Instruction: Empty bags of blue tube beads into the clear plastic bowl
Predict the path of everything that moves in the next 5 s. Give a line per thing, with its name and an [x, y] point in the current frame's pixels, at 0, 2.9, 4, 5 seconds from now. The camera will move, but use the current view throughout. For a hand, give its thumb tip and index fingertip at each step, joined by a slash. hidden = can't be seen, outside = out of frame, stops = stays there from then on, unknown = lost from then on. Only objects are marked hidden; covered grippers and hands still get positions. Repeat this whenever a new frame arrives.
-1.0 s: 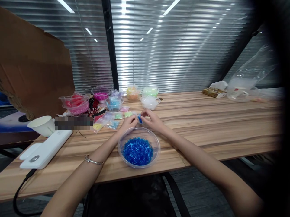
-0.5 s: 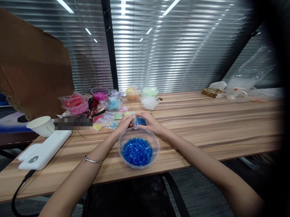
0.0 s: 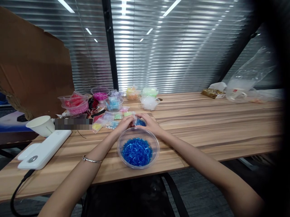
right hand: [136, 127]/[134, 115] [146, 143]/[129, 139] [155, 104]/[154, 100] [147, 101]/[147, 100]

